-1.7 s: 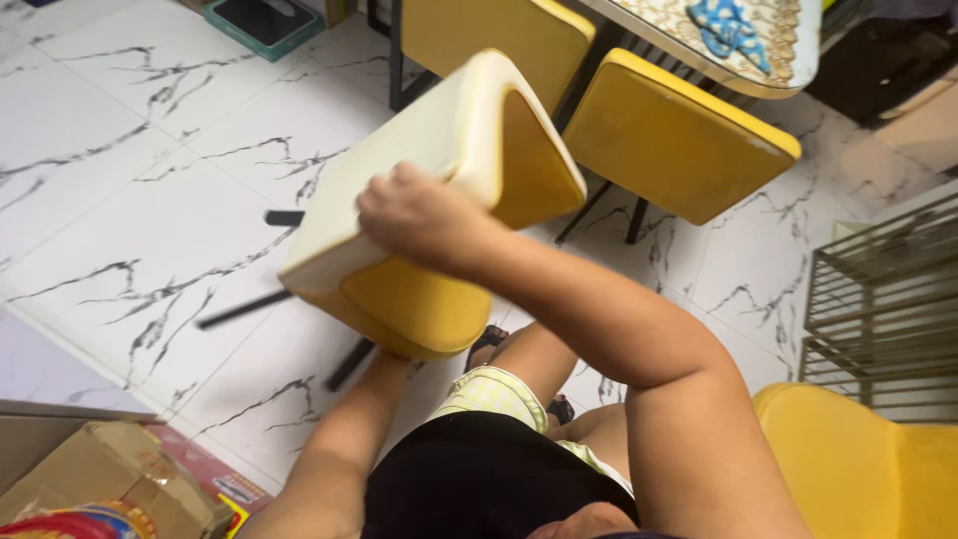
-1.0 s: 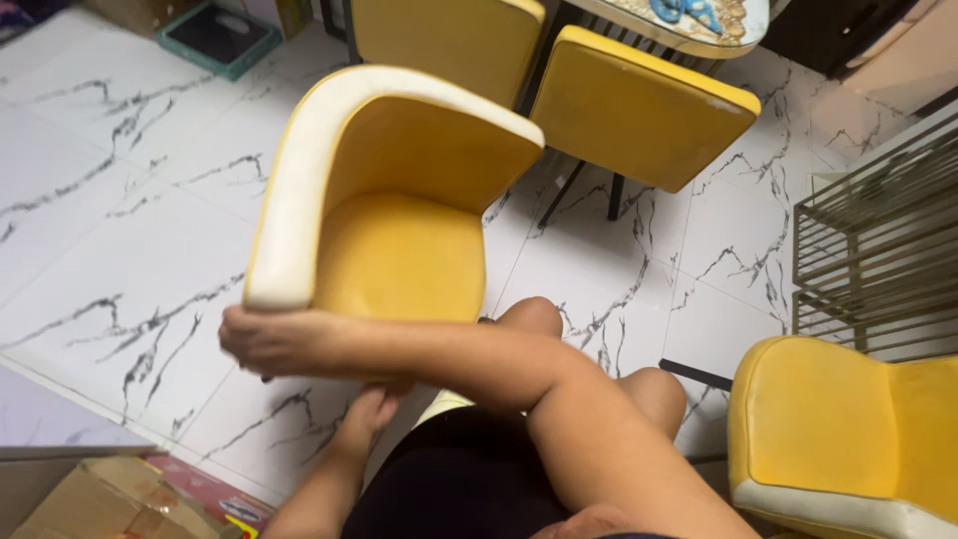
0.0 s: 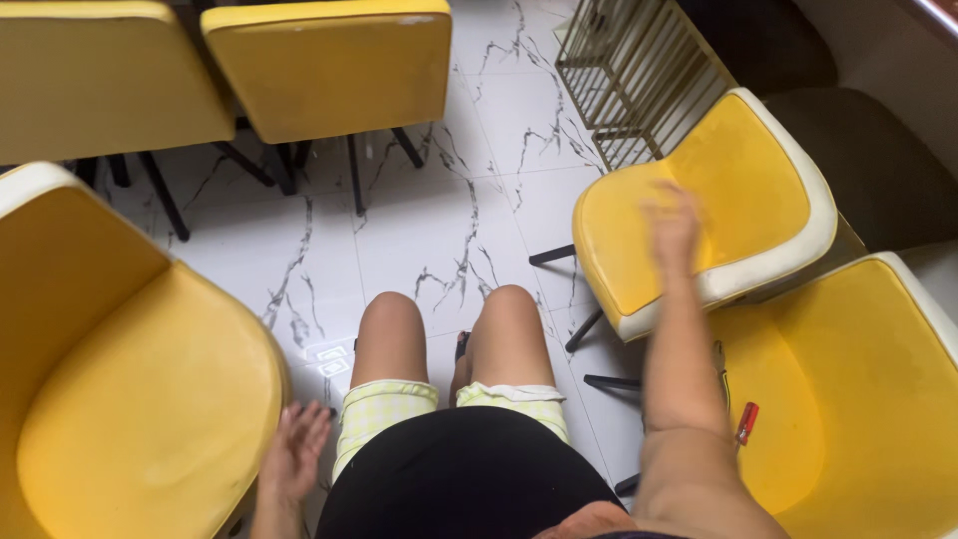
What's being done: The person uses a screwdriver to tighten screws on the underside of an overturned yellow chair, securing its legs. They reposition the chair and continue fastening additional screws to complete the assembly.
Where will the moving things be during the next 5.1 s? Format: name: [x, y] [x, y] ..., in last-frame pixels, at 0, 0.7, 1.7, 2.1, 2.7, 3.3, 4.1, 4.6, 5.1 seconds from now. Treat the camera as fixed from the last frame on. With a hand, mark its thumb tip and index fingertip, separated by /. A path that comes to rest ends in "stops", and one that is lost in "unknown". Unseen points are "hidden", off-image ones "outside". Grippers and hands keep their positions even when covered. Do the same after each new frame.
yellow chair with cream back: [696, 222] [691, 225] [554, 290] [521, 284] [474, 267] [477, 275] [535, 197] [500, 251] [468, 344]
left hand: [280, 412]/[298, 406] [450, 274]/[455, 270] [481, 176]/[459, 180] [445, 250]/[439, 238] [410, 288]/[399, 281] [421, 294]/[414, 281] [431, 338]/[429, 295] [374, 247]/[344, 207] [374, 274]/[369, 275]
right hand: [649, 213]/[655, 185] [731, 268]/[774, 245] [586, 413]/[608, 389] [623, 319]/[621, 318] [496, 198]/[505, 191] [490, 212]/[500, 204] [611, 23]/[628, 25] [581, 121]/[583, 131] [517, 247]/[520, 248]

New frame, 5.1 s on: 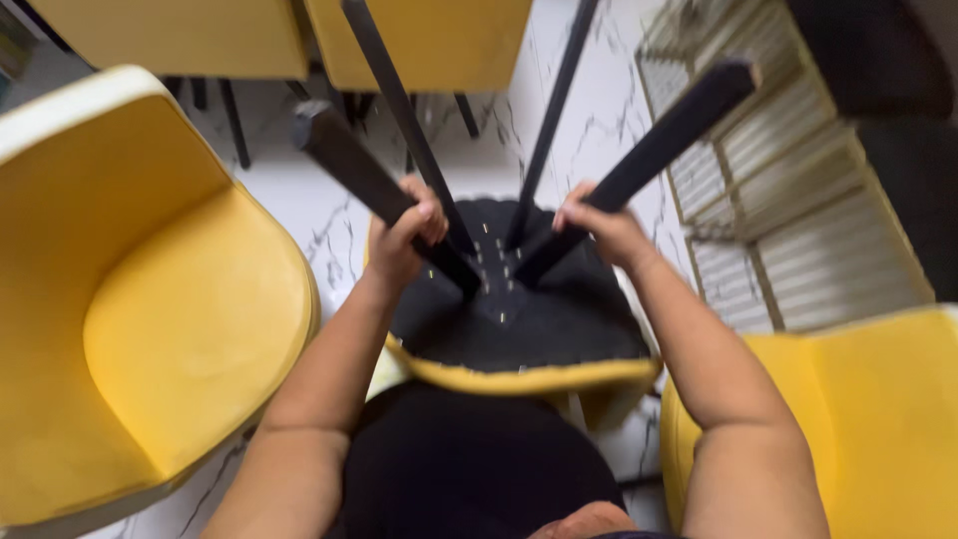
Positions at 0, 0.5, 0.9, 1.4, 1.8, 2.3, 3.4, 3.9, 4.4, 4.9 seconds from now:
yellow chair with cream back: [506, 292] [507, 285] [497, 282] [478, 275] [485, 272] [515, 282] [492, 278] [485, 280] stops
pliers with black and yellow handles: [739, 392] [739, 392] [739, 392] [739, 392] [739, 392] [739, 392] [716, 376] [461, 348] [478, 345] [478, 345]
red-handled screwdriver: [757, 447] [757, 447] [757, 447] [757, 447] [757, 447] hidden [732, 379] [486, 351] [568, 274] [539, 287]
left hand: [429, 208]/[424, 210] [457, 238]/[446, 242] [441, 257]/[431, 264] [510, 310]/[498, 307] [508, 324]/[500, 322] [507, 317]/[502, 293] [483, 314]/[498, 278] [445, 291]/[472, 262] [462, 302]/[476, 272] [467, 304]/[472, 284]
right hand: [567, 205]/[569, 207] [588, 219]/[591, 223] [563, 210]/[571, 215] [581, 205]/[587, 217] [587, 245]/[595, 238] [763, 418]/[773, 412] [700, 372]/[712, 371] [485, 375]/[482, 331] [567, 265]/[572, 257] [553, 235]/[551, 260]

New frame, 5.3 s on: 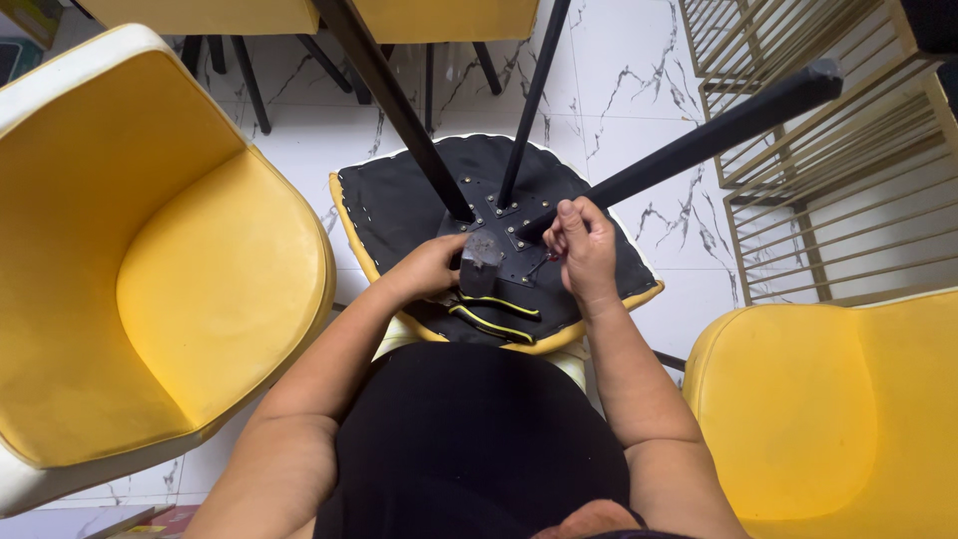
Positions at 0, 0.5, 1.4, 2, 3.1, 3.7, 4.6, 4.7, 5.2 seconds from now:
red-handled screwdriver: [549, 256] [535, 259] [534, 278] [542, 276] [529, 282] [514, 278] [543, 268] [547, 270] [532, 278]
left hand: [477, 276]/[487, 239] [488, 295]/[518, 238] [516, 281]/[498, 265] [463, 267]/[480, 220] [544, 277]/[545, 248] [546, 265]/[548, 254] [549, 267]/[537, 242] [549, 290]/[540, 241] [514, 243]/[529, 227]
right hand: [566, 203]/[563, 230] [539, 213]/[540, 237] [551, 204]/[556, 210] [547, 201]/[552, 203] [531, 217]/[527, 226] [525, 240]/[529, 225] [539, 233]/[557, 227] [539, 233]/[553, 223] [525, 236]/[528, 222]

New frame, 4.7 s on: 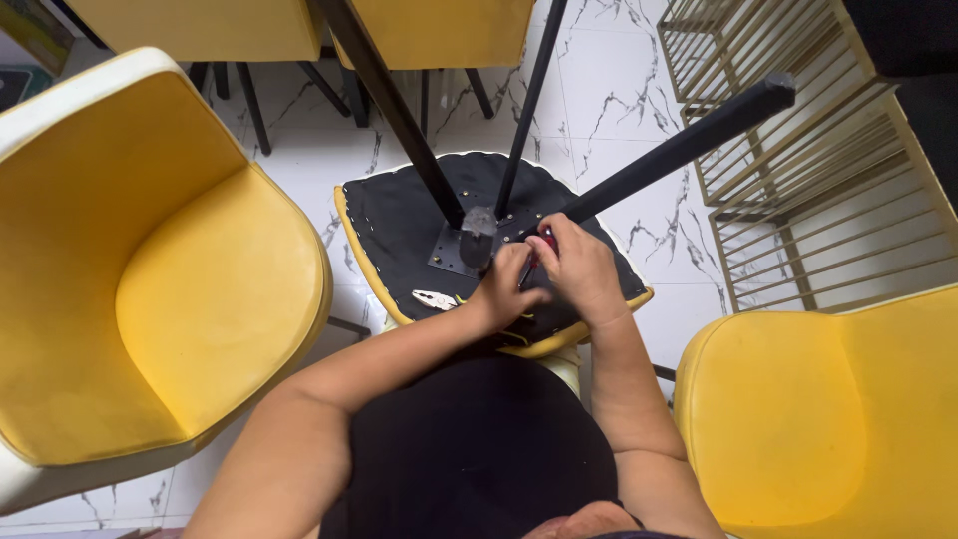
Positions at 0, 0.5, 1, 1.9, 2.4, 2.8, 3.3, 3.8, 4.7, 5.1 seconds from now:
red-handled screwdriver: [539, 252] [527, 259] [540, 229] [540, 240] [543, 243] [547, 244] [542, 247] [540, 244] [545, 243] [548, 228]
left hand: [544, 293]/[534, 246] [509, 248]/[523, 232] [537, 257]/[554, 234] [538, 268]/[548, 250] [533, 265]/[548, 252] [533, 269]/[548, 257] [538, 269]/[546, 252] [536, 270]/[546, 259] [544, 268]/[556, 259] [550, 274]/[553, 253]
right hand: [532, 236]/[546, 227] [519, 239]/[522, 226] [528, 233]/[560, 218] [535, 228]/[552, 212] [674, 188]/[702, 178] [632, 182]/[653, 167] [558, 233]/[582, 213] [549, 245]/[544, 221] [552, 252]/[548, 231] [538, 227]/[567, 221]

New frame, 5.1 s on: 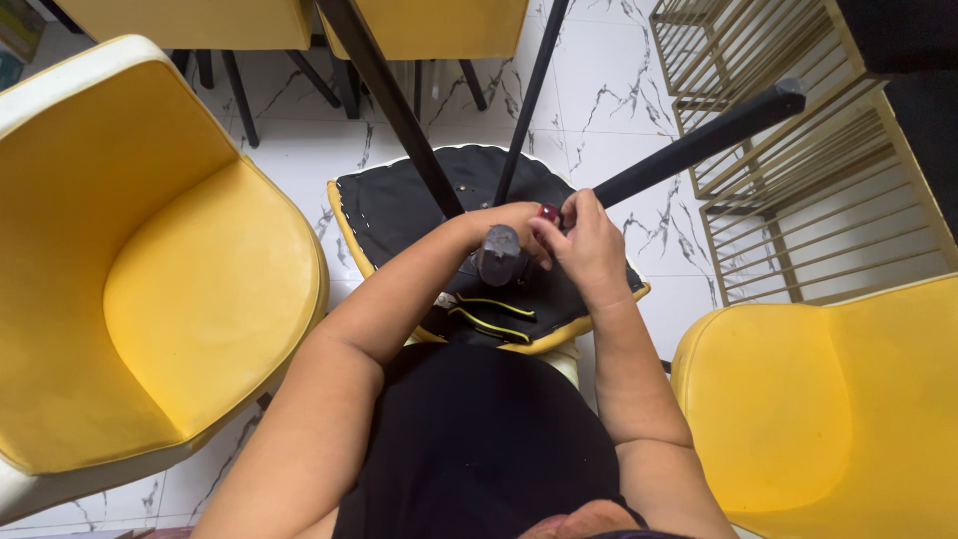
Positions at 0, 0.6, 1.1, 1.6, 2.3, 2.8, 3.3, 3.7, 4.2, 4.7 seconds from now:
red-handled screwdriver: [545, 222] [558, 232] [540, 236] [545, 229] [544, 234] [551, 228] [454, 210] [440, 216] [439, 217] [425, 230]
left hand: [547, 268]/[550, 246] [544, 260]/[552, 245] [539, 255]/[546, 245] [542, 262]/[551, 244] [540, 259]/[552, 248] [526, 241]/[549, 213] [439, 238]/[452, 218] [436, 241]/[442, 236] stops
right hand: [535, 220]/[564, 215] [540, 233]/[555, 202] [547, 230]/[538, 212] [543, 225]/[550, 208] [548, 235]/[543, 206] [563, 208]/[569, 191] [460, 190]/[457, 176] [434, 203]/[431, 186] [432, 209]/[429, 192] [394, 200]/[415, 210]

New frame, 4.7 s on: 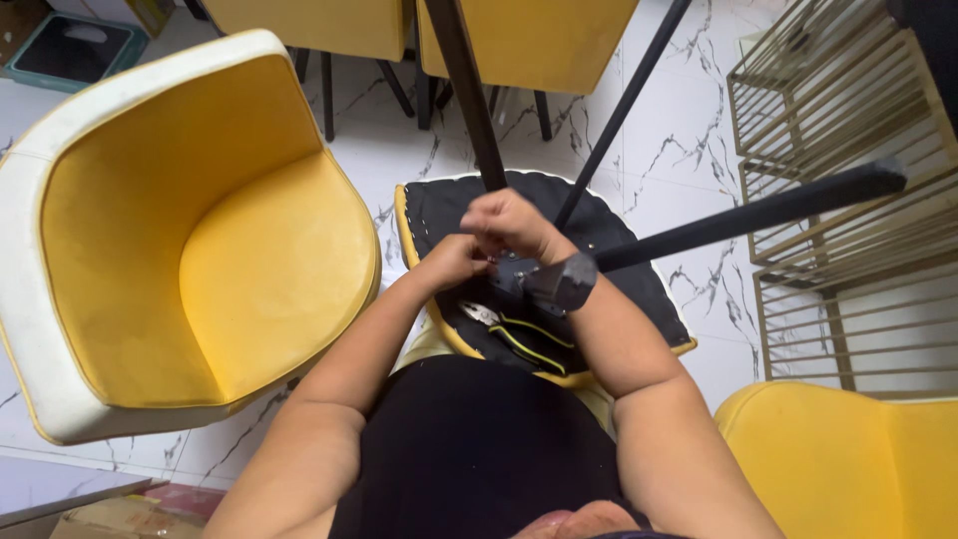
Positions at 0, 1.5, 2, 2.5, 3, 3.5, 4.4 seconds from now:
red-handled screwdriver: [491, 249] [506, 225] [513, 238] hidden hidden hidden [506, 235]
left hand: [494, 265]/[499, 255] [511, 250]/[509, 235] [513, 246]/[522, 232] [514, 249]/[521, 237] [505, 253]/[513, 237] [507, 258]/[515, 238] [512, 250]/[509, 228]
right hand: [472, 216]/[489, 228] [497, 223]/[515, 213] [521, 245]/[511, 236] [510, 242]/[512, 239] [515, 245]/[504, 235] [502, 241]/[508, 224] [504, 228]/[517, 215]

